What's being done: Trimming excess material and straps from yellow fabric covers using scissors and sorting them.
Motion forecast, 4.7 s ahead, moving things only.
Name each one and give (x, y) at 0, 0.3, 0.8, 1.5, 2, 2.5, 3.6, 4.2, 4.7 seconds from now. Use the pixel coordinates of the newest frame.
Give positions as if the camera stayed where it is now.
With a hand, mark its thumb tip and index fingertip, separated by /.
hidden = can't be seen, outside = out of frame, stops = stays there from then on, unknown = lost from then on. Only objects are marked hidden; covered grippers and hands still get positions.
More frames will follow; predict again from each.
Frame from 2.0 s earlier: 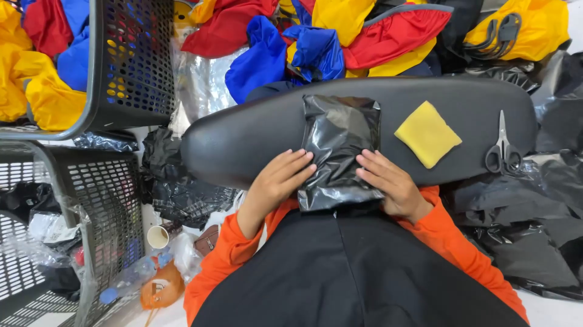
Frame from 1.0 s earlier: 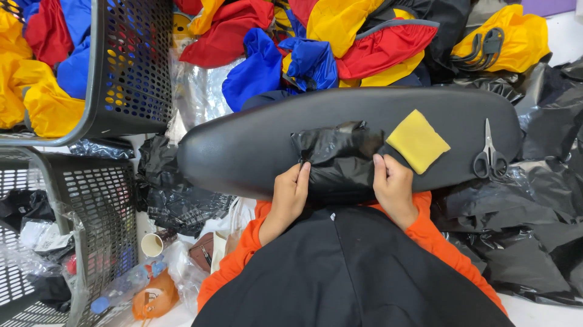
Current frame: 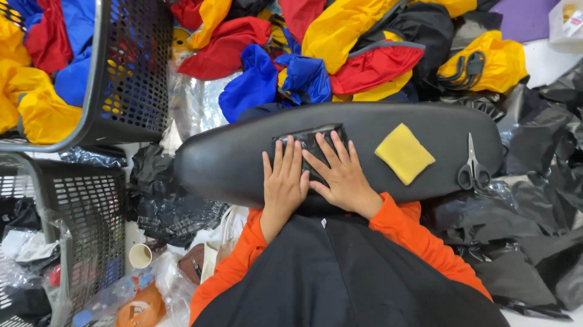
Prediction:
black plastic package: (310, 154) (309, 151) (311, 151) (315, 155) (322, 170) (319, 165) (569, 166) hidden hidden
yellow fabric cover with gray straps: (339, 29) (339, 29) (339, 29) (339, 29) (339, 29) (339, 29) (339, 29) (339, 29) (351, 21)
left hand: (307, 170)/(300, 142) (305, 165)/(298, 139) (305, 162)/(299, 137) (284, 198)/(270, 137) (317, 185)/(282, 140) (307, 171)/(293, 138) (331, 163)/(342, 146) (327, 159)/(336, 153) (318, 152)/(327, 146)
right hand: (310, 184)/(304, 153) (309, 177)/(303, 147) (310, 176)/(304, 145) (314, 185)/(321, 159) (342, 166)/(355, 143) (306, 189)/(307, 154) outside (391, 114)/(389, 92) (342, 63)/(346, 60)

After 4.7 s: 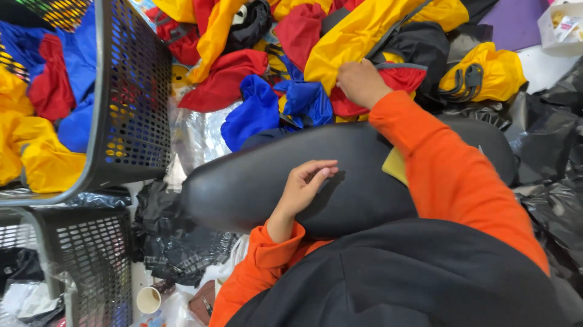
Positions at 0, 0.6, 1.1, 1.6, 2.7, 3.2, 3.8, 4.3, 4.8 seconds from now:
yellow fabric cover with gray straps: (346, 44) (293, 158) (306, 143) (306, 143) (313, 140) (321, 141) (322, 134) (326, 132) (329, 135)
black-handled scissors: (474, 178) (474, 178) (474, 178) (474, 178) (474, 178) (474, 178) (474, 178) (474, 177) (464, 166)
left hand: (327, 171)/(335, 164) (294, 194)/(270, 172) (277, 171)/(282, 158) (271, 163)/(284, 153) (298, 172)/(295, 166) (298, 204)/(294, 205) (334, 184)/(332, 176) (329, 184)/(330, 177) (323, 182)/(325, 178)
right hand: (340, 82)/(343, 79) (335, 214)/(333, 205) (324, 187)/(328, 178) (326, 185)/(335, 189) (335, 179)/(337, 179) (347, 171)/(347, 174) (353, 170)/(351, 172) (477, 192)/(486, 181) (458, 193)/(469, 160)

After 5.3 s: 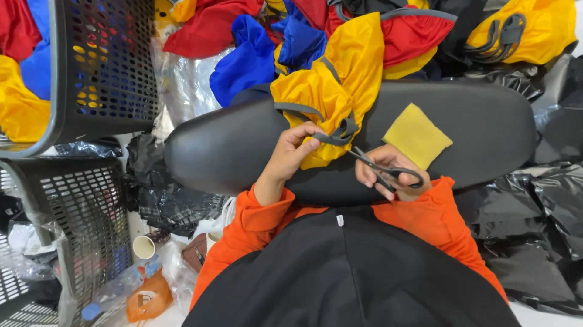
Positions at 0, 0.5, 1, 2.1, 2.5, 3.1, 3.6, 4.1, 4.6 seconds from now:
black-handled scissors: (383, 170) (359, 169) (357, 170) (351, 169) (353, 168) (365, 169) (363, 185) (356, 177) (355, 169)
left hand: (321, 139)/(326, 138) (318, 143)/(326, 144) (316, 143)/(325, 146) (326, 156)/(320, 144) (326, 156)/(320, 144) (326, 152)/(323, 139) (327, 155)/(326, 141) (322, 146)/(318, 139) (324, 149)/(319, 142)
right hand: (412, 178)/(374, 182) (376, 184)/(353, 180) (376, 184)/(351, 179) (363, 179)/(343, 177) (368, 180)/(350, 177) (385, 179)/(358, 181) (384, 191)/(357, 199) (373, 188)/(351, 189) (373, 182)/(349, 182)

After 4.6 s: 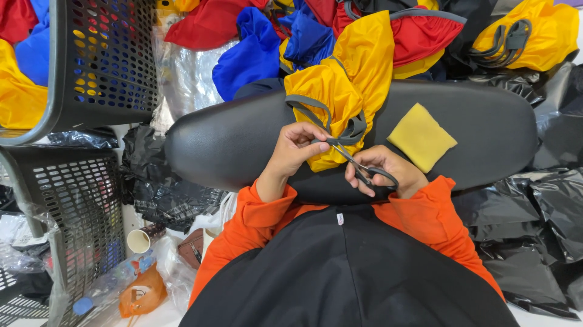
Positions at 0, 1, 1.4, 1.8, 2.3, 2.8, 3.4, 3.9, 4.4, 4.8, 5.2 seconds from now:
yellow fabric cover with gray straps: (342, 91) (342, 89) (342, 88) (341, 88) (340, 89) (341, 90) (345, 88) (351, 94) (354, 96) stops
black-handled scissors: (363, 168) (355, 167) (351, 168) (350, 167) (361, 178) (372, 169) (362, 162) (360, 164) (374, 169) (364, 168) (362, 168)
yellow sponge: (422, 136) (422, 136) (422, 136) (422, 136) (422, 136) (422, 136) (422, 136) (417, 148) (433, 139) (432, 141) (428, 142)
left hand: (329, 146)/(325, 139) (327, 145)/(317, 139) (328, 148)/(314, 141) (329, 151)/(316, 142) (323, 146)/(315, 139) (350, 164)/(346, 141) (339, 149)/(337, 140) (341, 149)/(340, 143) (343, 156)/(338, 152) stops
right hand: (380, 181)/(354, 180) (368, 183)/(347, 176) (357, 187)/(343, 173) (356, 186)/(343, 171) (376, 197)/(357, 187) (390, 186)/(363, 180) (348, 169)/(360, 148) (349, 176)/(354, 157) (357, 189)/(361, 158) (355, 189)/(360, 165) (350, 187)/(359, 168)

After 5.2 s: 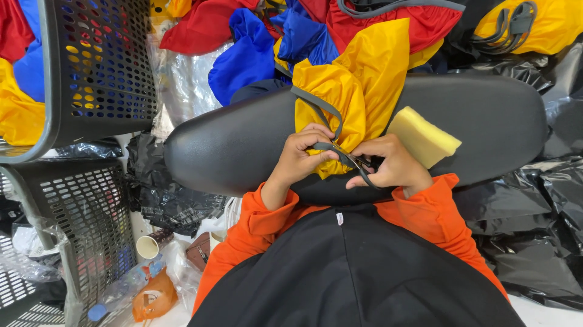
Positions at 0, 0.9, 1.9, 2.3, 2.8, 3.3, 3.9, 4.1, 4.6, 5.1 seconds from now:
yellow fabric cover with gray straps: (349, 93) (349, 92) (350, 97) (349, 96) (349, 90) (339, 98) (329, 140) (320, 137) (347, 146) (354, 143)
black-handled scissors: (358, 165) (354, 163) (356, 167) (356, 166) (365, 159) (367, 159) (366, 189) (385, 150) (440, 178) (399, 154)
yellow sponge: (424, 136) (425, 137) (432, 126) stops
left hand: (339, 156)/(334, 154) (337, 151)/(332, 150) (340, 155)/(334, 154) (340, 154)/(332, 153) (333, 145)/(334, 138) (209, 140)/(224, 111) (294, 196)/(302, 185) (260, 173)/(269, 159) (284, 123)/(289, 126) (289, 93)/(287, 112)
right hand: (347, 185)/(354, 166) (345, 180)/(352, 162) (344, 189)/(354, 167) (342, 179)/(353, 163) (348, 162)/(353, 152) (350, 161)/(358, 151) (348, 196)/(351, 173) (383, 160)/(374, 135) (417, 197)/(426, 167) (380, 165)/(381, 154)

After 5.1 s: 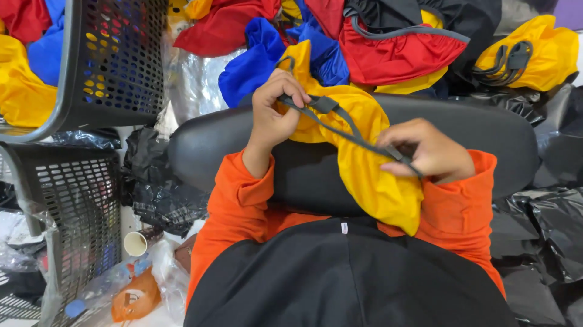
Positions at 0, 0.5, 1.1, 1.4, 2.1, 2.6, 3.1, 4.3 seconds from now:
yellow fabric cover with gray straps: (360, 145) (366, 155) (338, 142) (336, 152) (336, 138) (331, 152) (328, 148) (332, 141)
black-handled scissors: (401, 159) (433, 135) (414, 142) (432, 150) (389, 132) (400, 169) (402, 153) (403, 132)
left hand: (302, 95)/(299, 111) (281, 119)/(289, 110) (306, 130)/(285, 133) (289, 135)/(273, 133) (339, 144)/(358, 128) (293, 136)/(295, 145) (288, 131)/(285, 140) (309, 102)/(315, 80)
right hand: (383, 168)/(384, 157) (419, 159)/(412, 154) (401, 163)/(386, 142) (422, 169)/(407, 154) (369, 151)/(369, 116) (391, 185)/(371, 161) (386, 173)/(380, 157) (380, 143)/(383, 130)

